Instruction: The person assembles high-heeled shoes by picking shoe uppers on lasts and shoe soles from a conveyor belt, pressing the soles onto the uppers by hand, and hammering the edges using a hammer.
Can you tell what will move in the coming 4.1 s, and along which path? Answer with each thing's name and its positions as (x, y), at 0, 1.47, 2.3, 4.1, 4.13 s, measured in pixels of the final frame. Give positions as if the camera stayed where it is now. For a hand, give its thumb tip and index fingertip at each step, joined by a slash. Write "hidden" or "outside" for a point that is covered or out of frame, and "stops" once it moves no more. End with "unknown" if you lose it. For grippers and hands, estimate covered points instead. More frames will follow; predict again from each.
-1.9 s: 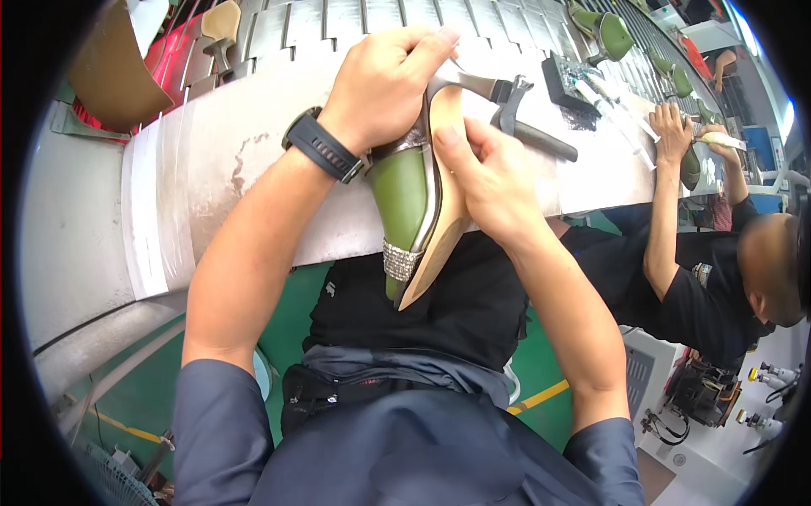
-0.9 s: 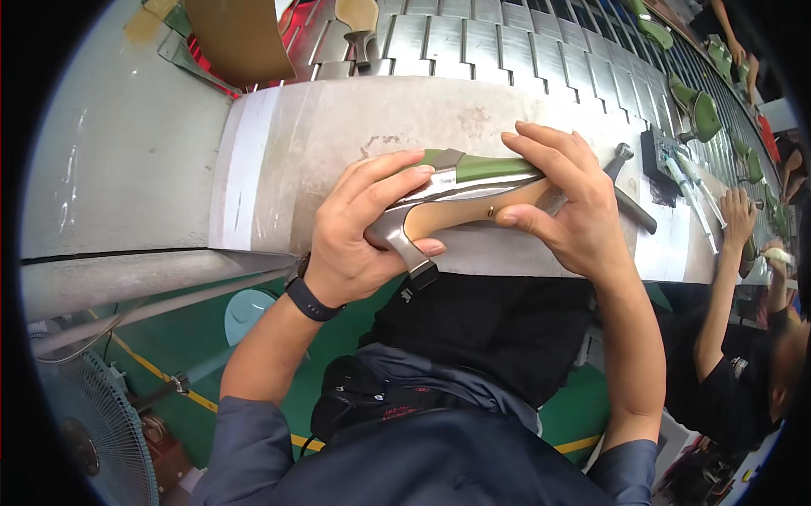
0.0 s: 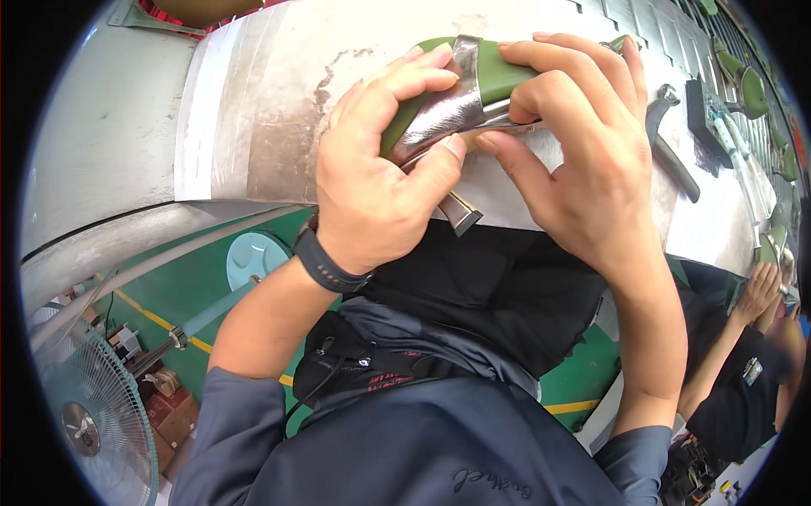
green high-heeled shoe on last with tan sole: (475, 108) (514, 95) (544, 84) (496, 89) (492, 86)
dark cobbler's hammer: (664, 139) (664, 139) (678, 201) (587, 203) (576, 207)
left hand: (453, 138)/(452, 71) (502, 120)/(496, 67) (561, 112)/(592, 12) (523, 64)/(528, 26) (523, 64)/(528, 25)
right hand: (500, 137)/(526, 115) (553, 117)/(565, 45) (633, 154)/(645, 121) (523, 177)/(565, 126) (514, 182)/(554, 131)

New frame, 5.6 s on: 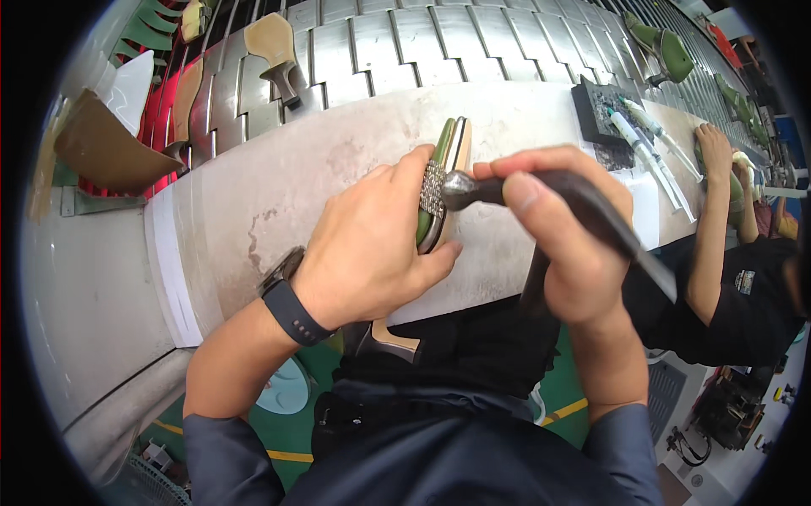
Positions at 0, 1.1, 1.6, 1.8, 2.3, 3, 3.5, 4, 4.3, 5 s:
green high-heeled shoe on last with tan sole: (416, 234) (402, 488) (334, 355) (340, 295) (338, 285) (322, 290) (340, 272) (355, 256) (363, 258) (343, 274)
dark cobbler's hammer: (564, 209) (678, 451) (525, 441) (490, 349) (492, 327) (477, 439) (496, 377) (489, 225) (463, 219) (496, 200)
left hand: (444, 241)/(425, 148) (512, 320)/(579, 200) (430, 389)/(373, 411) (427, 338)/(353, 331) (417, 338)/(375, 331) (410, 330)/(389, 324) (403, 331)/(393, 330) (425, 343)/(401, 346) (417, 354)/(412, 354) (429, 333)/(387, 324)

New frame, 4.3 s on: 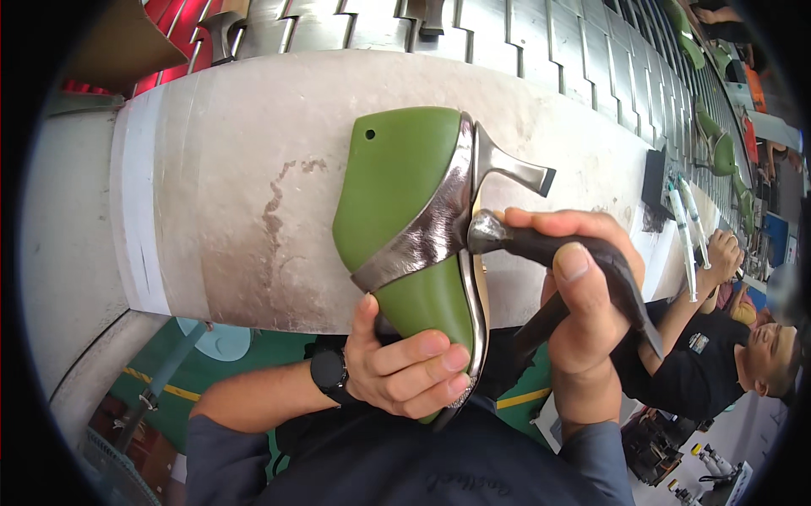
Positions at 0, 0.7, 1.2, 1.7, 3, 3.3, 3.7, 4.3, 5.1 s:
green high-heeled shoe on last with tan sole: (421, 253) (414, 215) (381, 215) (562, 16) (608, 36) stops
dark cobbler's hammer: (568, 259) (576, 211) stops
left hand: (451, 367)/(461, 374) (456, 341)/(450, 345) (246, 390)/(265, 287) (369, 278)/(365, 239) (449, 297)/(482, 252) (450, 298)/(483, 253) (451, 303)/(484, 255) (458, 301)/(489, 250) (527, 95)/(515, 48)
right hand: (559, 246)/(542, 214) (539, 246)/(531, 227) (603, 276)/(511, 232) (616, 43)/(615, 41) (332, 379)/(335, 342) (331, 384)/(338, 342) (337, 377)/(338, 342) (380, 367)/(356, 342) outside

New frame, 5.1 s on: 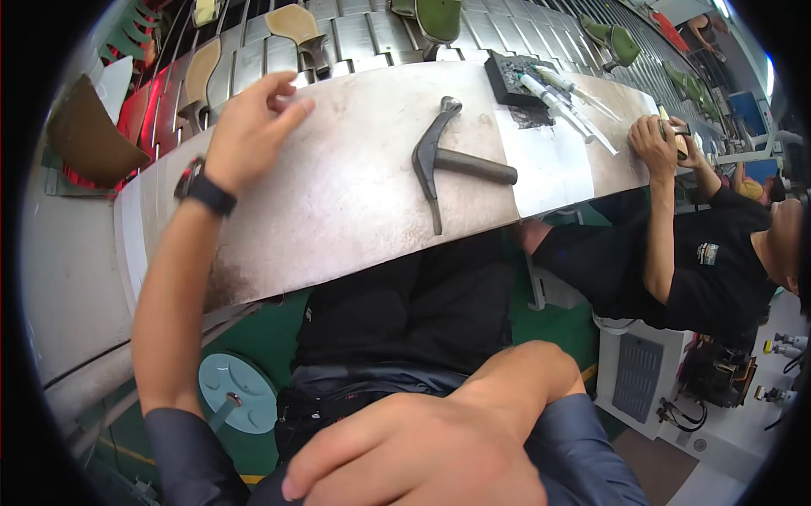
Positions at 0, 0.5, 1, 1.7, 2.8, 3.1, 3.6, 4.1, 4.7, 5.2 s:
tan sole with metallic heel: (200, 80) (202, 74) (172, 124) (316, 141) (295, 118) (291, 123) (309, 116) (296, 111) (288, 139) (352, 255)
shoe upper on green last with yellow glued bottom: (205, 10) (205, 10) (205, 10) (205, 10) (205, 10) outside (143, 99) (172, 264) (71, 277) (110, 254)
left hand: (301, 100)/(288, 76) (241, 74)/(212, 49) (196, 98)/(182, 114) (243, 232)/(231, 219) (234, 28)/(190, 22) (231, 5)/(184, 13) (163, 157)/(100, 127) (177, 336)/(143, 316) unknown
right hand: outside (407, 173)/(410, 152) (369, 178)/(375, 145) (343, 189)/(350, 151) (378, 231)/(361, 183) (374, 219)/(354, 181) (371, 195)/(373, 147) (360, 188)/(330, 175) (303, 140)/(331, 181) (451, 315)/(436, 280)

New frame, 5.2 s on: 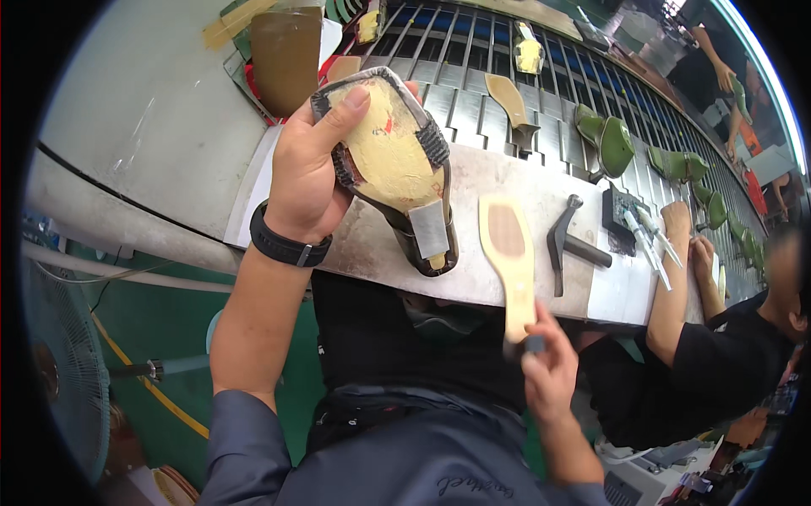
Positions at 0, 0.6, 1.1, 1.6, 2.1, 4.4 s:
tan sole with metallic heel: (512, 266) (548, 316) (459, 281) (441, 266) (433, 276) (393, 273)
shoe upper on green last with yellow glued bottom: (395, 164) (429, 178) (411, 180) (376, 161) (366, 169) (343, 199)
left hand: (352, 83)/(394, 78) (422, 97)/(438, 67) (425, 167)/(474, 149) (424, 259)/(460, 157) (418, 204)/(455, 167) (320, 224)/(367, 190)
right hand: (525, 344)/(526, 319) (536, 329)/(519, 320) (467, 300)/(434, 298) (457, 298)/(426, 303) (448, 302)/(421, 310) (423, 298)/(414, 317)

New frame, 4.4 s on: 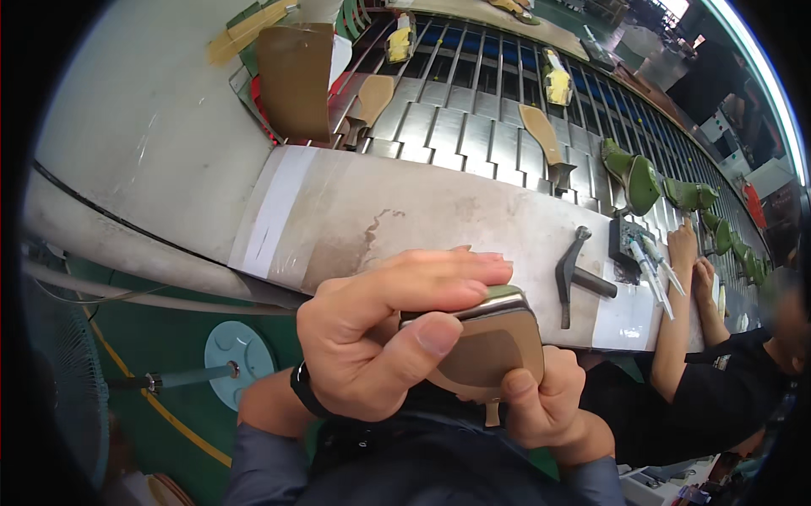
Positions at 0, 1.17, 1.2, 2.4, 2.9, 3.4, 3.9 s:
tan sole with metallic heel: (485, 357) (357, 336) (358, 333) (512, 298) (475, 311) (452, 328) (444, 315)
shoe upper on green last with yellow glued bottom: (471, 310) (387, 301) (385, 299) (512, 274) (487, 300) (441, 309) (433, 299)
left hand: (450, 341)/(476, 282) (384, 279)/(327, 252) (384, 276)/(324, 248) (456, 130)/(479, 148) (374, 195)/(452, 214) (410, 232)/(476, 240) (390, 244)/(474, 242)
right hand: (501, 370)/(478, 378) (400, 364)/(425, 367) (399, 362)/(424, 365) (518, 262)/(527, 183) (535, 364)/(543, 322) (470, 320)/(472, 297) (463, 304)/(460, 277)

